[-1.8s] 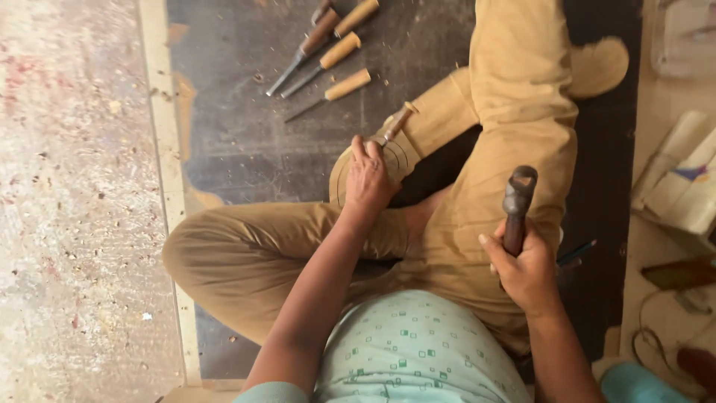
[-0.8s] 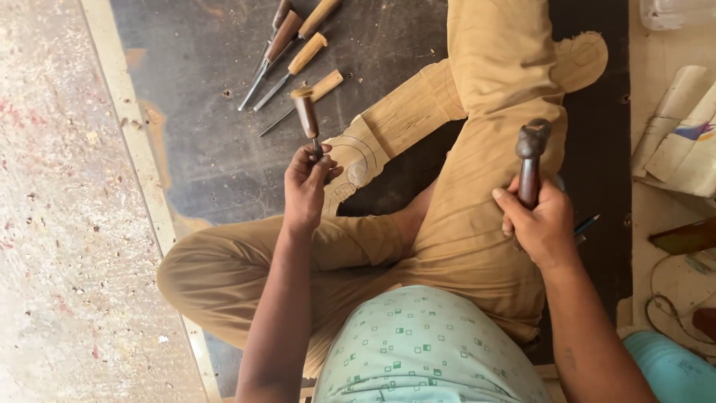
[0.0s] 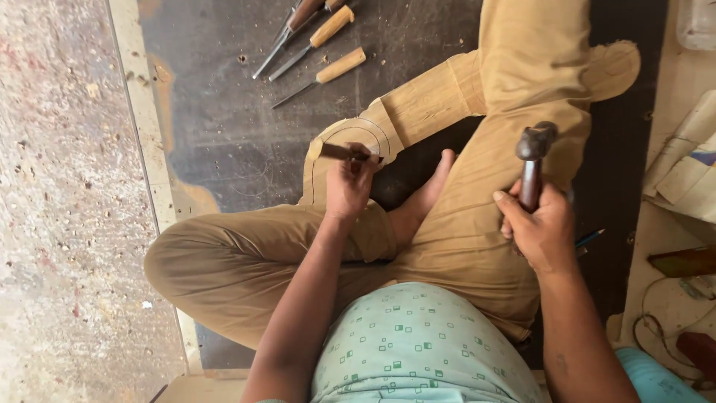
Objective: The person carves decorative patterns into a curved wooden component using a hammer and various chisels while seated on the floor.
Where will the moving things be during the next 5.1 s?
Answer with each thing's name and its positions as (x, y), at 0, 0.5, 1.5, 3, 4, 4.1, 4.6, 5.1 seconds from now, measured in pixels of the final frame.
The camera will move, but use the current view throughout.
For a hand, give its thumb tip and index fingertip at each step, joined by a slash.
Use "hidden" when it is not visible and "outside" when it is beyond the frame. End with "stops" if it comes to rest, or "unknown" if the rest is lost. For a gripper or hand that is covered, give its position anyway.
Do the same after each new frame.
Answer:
ball-peen hammer: (531, 177) (494, 177) (356, 133) (353, 140) (354, 132) (366, 140) (360, 160) (429, 125)
right hand: (497, 194)/(510, 197) (472, 199)/(485, 192) (371, 149)/(384, 129) (386, 156)/(388, 131) (372, 145)/(379, 122) (393, 147)/(391, 126) (399, 159)/(394, 145) (421, 150)/(441, 138)

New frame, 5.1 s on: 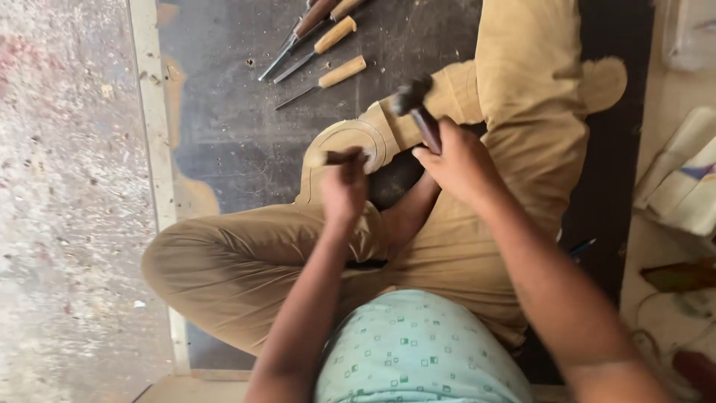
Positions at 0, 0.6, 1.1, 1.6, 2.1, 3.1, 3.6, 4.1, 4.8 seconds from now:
ball-peen hammer: (426, 123) (434, 130) (428, 124) (376, 172) (376, 172) (433, 118) (427, 106) stops
small chisel with dark brown handle and frayed end: (341, 158) (212, 132) (244, 119) (255, 148) (264, 156) (278, 96) (321, 36) (321, 43) (321, 43)
left hand: (361, 155)/(359, 147) (253, 132)/(251, 126) (278, 122)/(279, 119) (276, 167)/(281, 161) (281, 176)/(290, 170) (285, 115)/(297, 107) (316, 55)/(311, 42) (290, 28)/(286, 29) (297, 40)/(300, 43)
right hand: (418, 147)/(438, 136) (424, 155)/(445, 120) (419, 138)/(428, 109) (426, 183)/(424, 161) (527, 70)/(532, 52) (431, 147)/(452, 107) (423, 137)/(446, 98) stops

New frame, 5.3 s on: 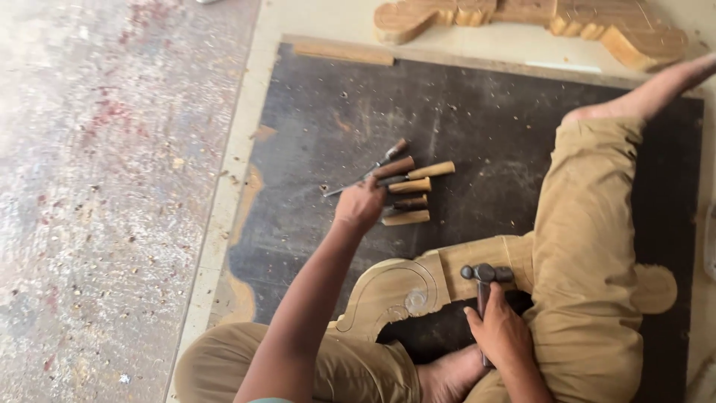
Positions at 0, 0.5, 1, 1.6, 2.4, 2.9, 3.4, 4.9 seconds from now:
ball-peen hammer: (484, 297) (477, 289) (489, 317) (566, 372) (581, 319) (513, 297) (474, 293) (489, 331)
gouge with yellow wooden handle and flared end: (389, 187) (359, 182) (417, 274) (441, 283) (433, 312) (433, 307) (419, 301) (354, 300)
left hand: (378, 194)/(377, 197) (364, 208)/(365, 199) (412, 293)/(414, 280) (411, 288)/(421, 291) (413, 301)/(428, 302) (412, 305)/(424, 303) (409, 302)/(414, 300) (381, 293)/(378, 285)
right hand: (468, 308)/(496, 283) (462, 293)/(484, 269) (466, 332)/(473, 328) (527, 358)/(551, 347) (538, 338)/(544, 324) (502, 327)/(510, 316) (475, 317)/(489, 309) (465, 347)/(479, 349)

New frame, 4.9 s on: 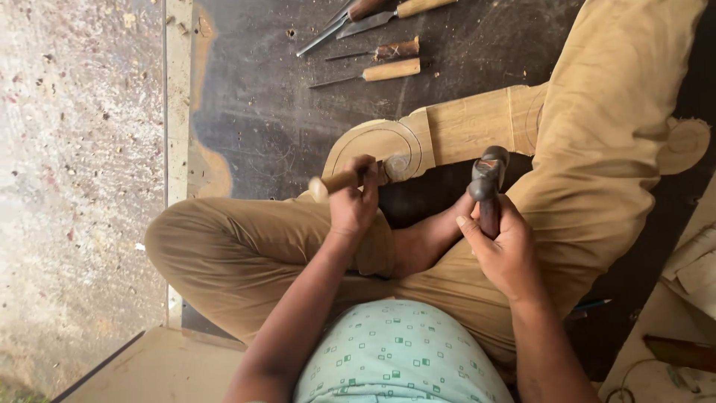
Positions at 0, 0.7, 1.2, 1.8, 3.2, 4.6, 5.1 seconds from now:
ball-peen hammer: (489, 199) (517, 206) (401, 208) (410, 185) (494, 206) (549, 230) (514, 210)
gouge with yellow wooden handle and flared end: (349, 179) (357, 183) hidden hidden (379, 166) (397, 160) (400, 154)
left hand: (373, 168)/(370, 160) (374, 175)/(374, 166) (374, 170)/(369, 161) (372, 171)/(369, 167) (383, 172)/(387, 165) (407, 173)/(413, 158) (411, 168)/(419, 157)
right hand: (461, 218)/(476, 220) (484, 230)/(498, 221) (423, 221)/(427, 201) (430, 203)/(440, 185) (452, 209)/(472, 192) (499, 247)/(524, 239) (494, 240)/(514, 230)

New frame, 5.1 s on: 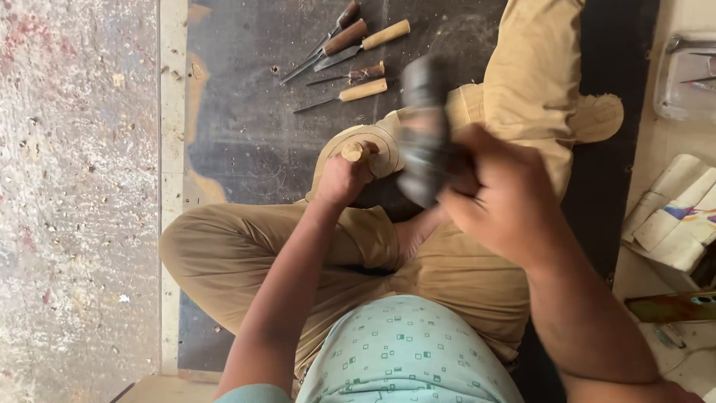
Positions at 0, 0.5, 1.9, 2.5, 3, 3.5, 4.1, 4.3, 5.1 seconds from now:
ball-peen hammer: (442, 151) (412, 132) (562, 120) (531, 168) (579, 177) (629, 189) hidden hidden (461, 182)
gouge with yellow wooden handle and flared end: (358, 152) (371, 153) (368, 127) (373, 120) (382, 121) (393, 122) (389, 116) (386, 118) (389, 127)
left hand: (369, 163)/(375, 153) (372, 165)/(379, 156) (383, 154)/(385, 152) (395, 157)/(403, 154) (402, 155)/(407, 154) (409, 155)/(410, 157) (412, 157)/(419, 157) (410, 154)/(422, 157) (408, 171)/(428, 178)
right hand: (433, 180)/(445, 167) (419, 159)/(435, 148) (434, 150)/(447, 134) (450, 147)/(465, 142) (460, 154)/(469, 140) (497, 160)/(513, 154) (483, 158)/(493, 146) (459, 181)/(463, 170) (470, 193)/(475, 172)

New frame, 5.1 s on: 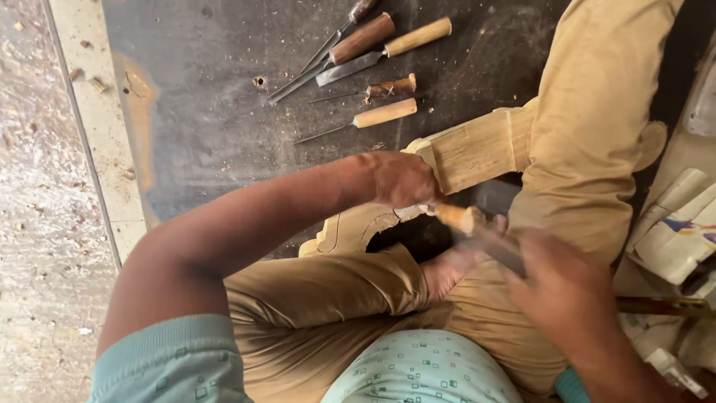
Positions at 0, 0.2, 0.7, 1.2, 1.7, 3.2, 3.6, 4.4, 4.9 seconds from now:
ball-peen hammer: (501, 249) (571, 289) (603, 238) (581, 218) (578, 221) (575, 153) (561, 143) (680, 153) (541, 160)
gouge with yellow wooden handle and flared end: (439, 210) (437, 218) (469, 95) (505, 92) stops
thin chisel with pale wooden handle: (357, 121) (357, 121) (357, 121) (339, 101) (379, 178) (431, 163) (414, 162) (434, 159) (410, 176)
left hand: (425, 208)/(447, 214) (427, 210)/(448, 215) (413, 119)/(415, 115) (308, 107)/(306, 110) (392, 180)/(389, 175) (414, 179)/(407, 172) (406, 182)/(399, 176) (407, 180)/(402, 174) (400, 192)/(397, 186)
right hand: (511, 263)/(520, 241) (512, 265)/(523, 250) (564, 249)/(577, 257) (543, 235)/(555, 241) (545, 232)/(558, 238) (535, 162)/(552, 160) (537, 182)/(559, 181) (598, 169)/(624, 169) (514, 195)/(533, 189)

